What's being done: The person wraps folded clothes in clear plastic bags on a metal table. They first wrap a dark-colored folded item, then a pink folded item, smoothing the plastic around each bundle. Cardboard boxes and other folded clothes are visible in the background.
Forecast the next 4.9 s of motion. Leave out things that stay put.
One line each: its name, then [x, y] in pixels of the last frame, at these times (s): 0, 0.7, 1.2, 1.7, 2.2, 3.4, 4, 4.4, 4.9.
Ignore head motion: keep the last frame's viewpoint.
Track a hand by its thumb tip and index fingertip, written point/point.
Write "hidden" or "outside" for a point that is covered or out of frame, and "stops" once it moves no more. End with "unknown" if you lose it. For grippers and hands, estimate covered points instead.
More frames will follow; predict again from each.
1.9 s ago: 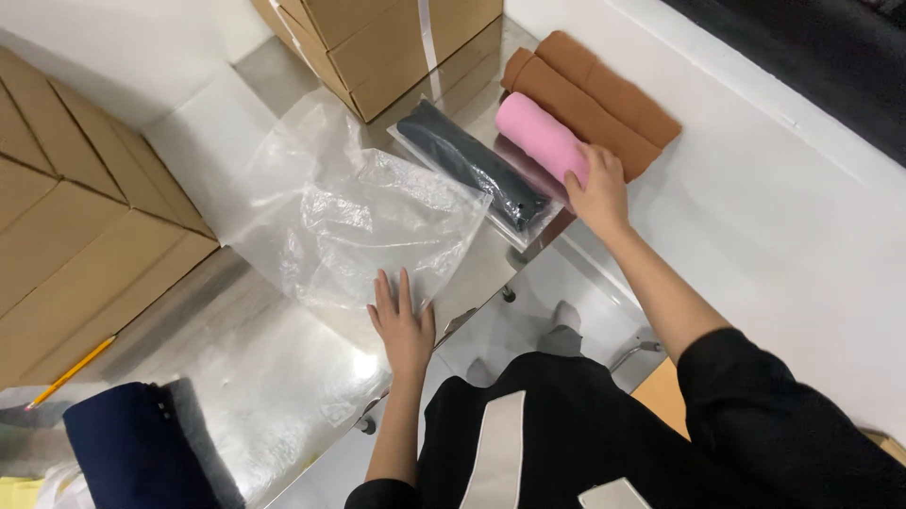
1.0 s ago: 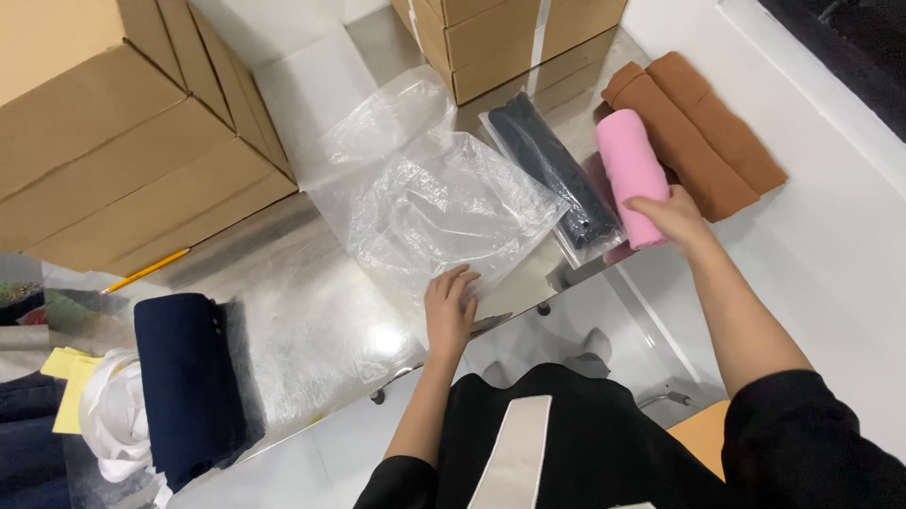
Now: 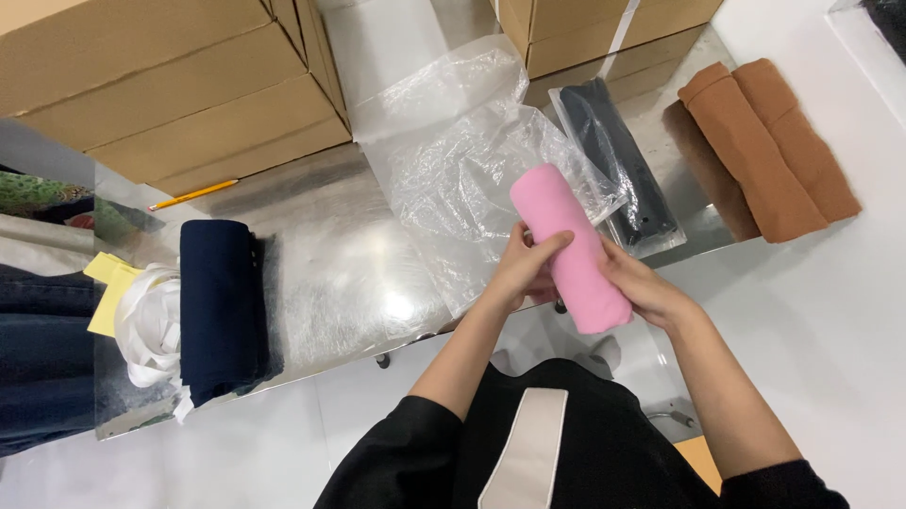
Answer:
pink rolled cloth: [569, 247] [590, 267] [596, 265] [541, 280] [493, 179] [428, 103] [437, 112] [432, 118] [430, 158]
clear plastic bag: [488, 191] [488, 191] [481, 193] [483, 191] [477, 190] [465, 172] [473, 190] [465, 205] [433, 229]
left hand: [581, 235]/[540, 227] [550, 259]/[532, 235] [489, 274]/[486, 266] [464, 282]/[485, 236] [438, 308]/[457, 268] [452, 269]/[404, 252] [429, 280]/[422, 281] [415, 285]/[409, 270] [384, 316]/[358, 292]
right hand: [584, 258]/[584, 231] [588, 243]/[563, 262] [592, 261]/[604, 224] [523, 257]/[530, 225] [507, 155]/[513, 142] [444, 114]/[444, 80] [558, 257]/[553, 228] [605, 202]/[607, 215] [462, 205]/[452, 191]

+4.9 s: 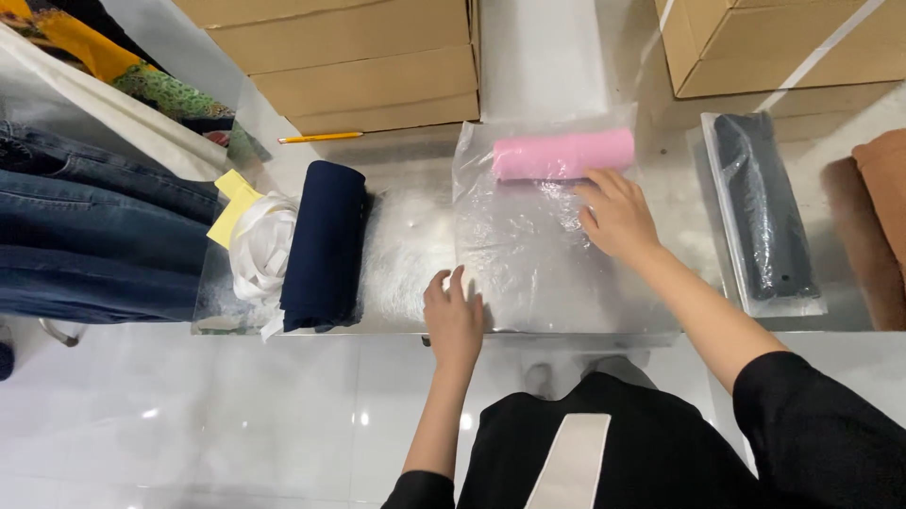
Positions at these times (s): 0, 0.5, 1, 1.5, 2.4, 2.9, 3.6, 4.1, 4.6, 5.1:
clear plastic bag: [559, 226] [563, 223] [563, 224] [567, 225] [565, 216] [563, 221] [563, 221] [563, 221] [557, 229] [569, 247]
left hand: [475, 299]/[458, 269] [559, 219]/[547, 176] [563, 220]/[533, 177] [554, 216]/[522, 174] [516, 167]/[514, 159] [519, 213]/[504, 190] [518, 220]/[502, 194] [501, 319]/[482, 293] [487, 336]/[456, 340] [505, 385]/[503, 387]
right hand: [583, 210]/[576, 193] [584, 196]/[580, 170] [591, 208]/[588, 183] [603, 191]/[611, 170] [537, 212]/[536, 183] [624, 203]/[630, 175] [620, 267]/[631, 240] [645, 280]/[672, 252] [612, 319]/[647, 277] [680, 344]/[710, 333]

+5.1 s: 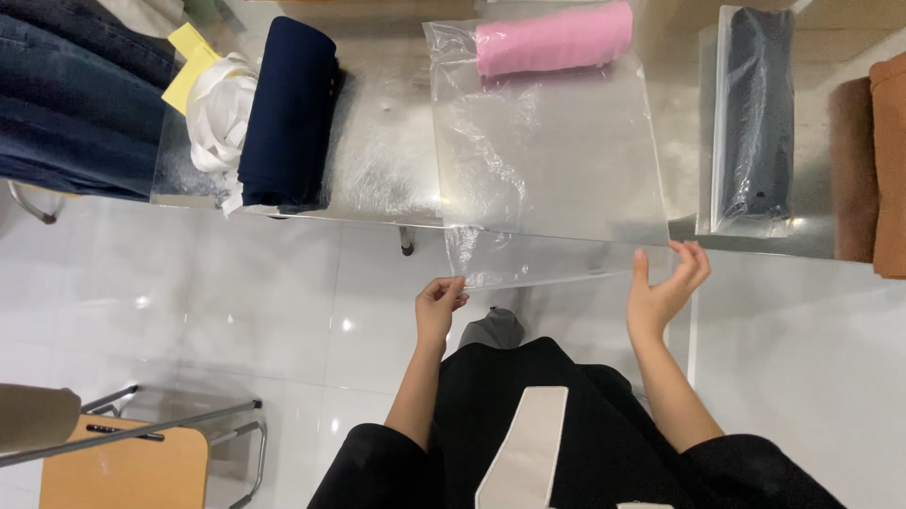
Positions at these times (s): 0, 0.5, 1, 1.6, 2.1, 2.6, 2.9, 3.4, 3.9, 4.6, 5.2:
clear plastic bag: [549, 148] [569, 159] [573, 162] [573, 163] [572, 167] [576, 170] [550, 167] [544, 131] [541, 142] [536, 109] [528, 54]
left hand: [464, 279]/[462, 281] [491, 297]/[490, 306] [489, 300]/[490, 315] [502, 296]/[501, 314] [484, 298]/[485, 314] [504, 307]/[504, 320] [450, 297]/[455, 309] [414, 250]/[419, 231] [438, 168]/[434, 171] [402, 20]/[398, 42] outside
right hand: [639, 253]/[671, 244] [490, 301]/[488, 317] [494, 304]/[491, 320] [505, 299]/[497, 323] [547, 291]/[541, 308] [557, 290]/[549, 309] [641, 278]/[628, 287] [658, 226]/[676, 205] [643, 145]/[647, 147] [729, 13]/[719, 32] outside

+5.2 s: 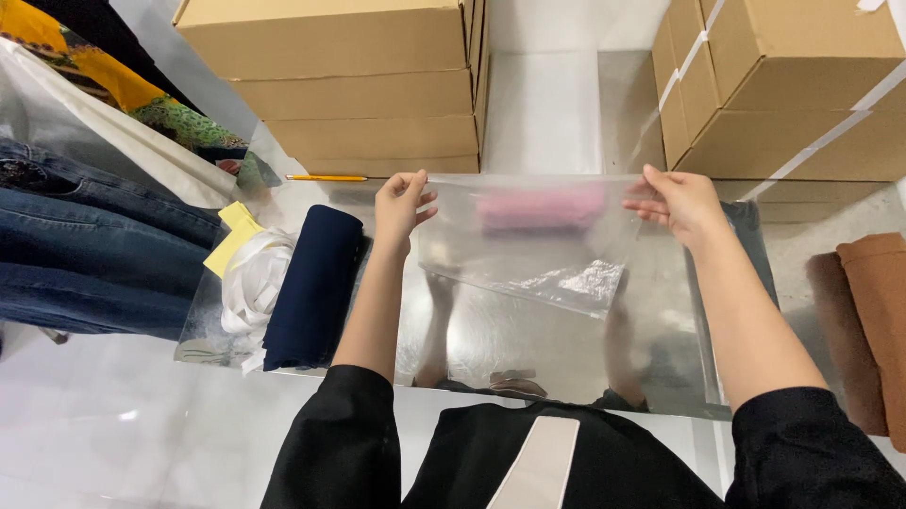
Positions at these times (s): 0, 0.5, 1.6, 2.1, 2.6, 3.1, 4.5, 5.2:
pink rolled cloth: [541, 209] [558, 184] [558, 288] [552, 295] [542, 291] [545, 305] stops
clear plastic bag: [529, 235] [551, 201] [535, 322] [531, 324] [532, 319] [532, 322] stops
left hand: [423, 173]/[427, 182] [420, 204]/[423, 215] [438, 350]/[430, 355] [430, 348]/[431, 351] [425, 347]/[426, 351] [441, 365]/[432, 376] [507, 370]/[504, 337] [474, 368]/[456, 332]
right hand: [643, 168]/[636, 183] [688, 176]/[679, 192] [621, 296]/[640, 291] [581, 303]/[601, 287] [581, 282]/[599, 267] [612, 366]/[636, 338] [526, 370]/[521, 341] [611, 365]/[616, 337]

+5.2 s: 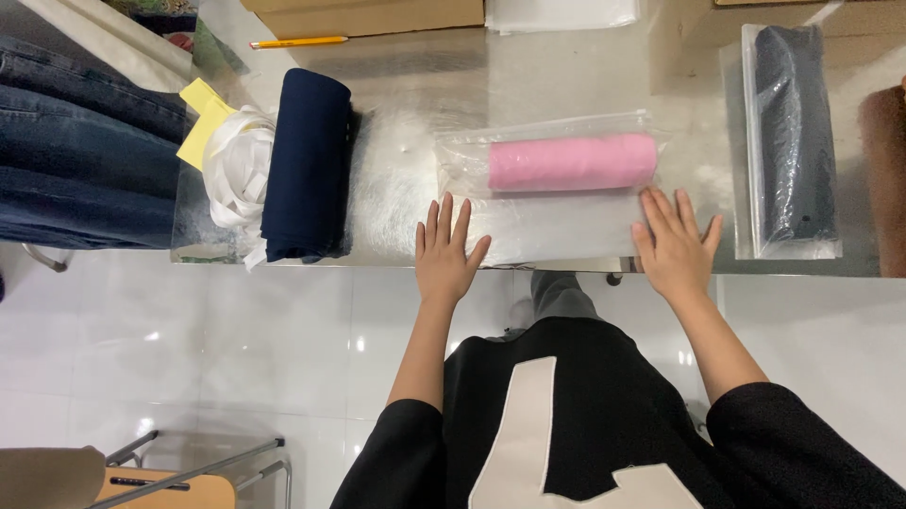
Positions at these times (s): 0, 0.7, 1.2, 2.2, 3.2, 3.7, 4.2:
pink rolled cloth: [572, 163] [572, 163] [572, 163] [596, 145] [589, 165] [588, 169] [641, 153]
clear plastic bag: [549, 189] [554, 191] [550, 184] [576, 162] [569, 178] [571, 180] [614, 156]
left hand: [489, 238]/[467, 203] [448, 201]/[439, 198] [448, 192]/[450, 197] [463, 193]/[464, 199] [457, 200]/[454, 207] [452, 195]/[442, 184] [502, 165]/[481, 138]
right hand: [638, 222]/[644, 193] [650, 191]/[661, 184] [652, 178]/[649, 183] [689, 179]/[687, 177] [604, 159]/[611, 111] [582, 207]/[588, 143] [627, 185]/[643, 135]

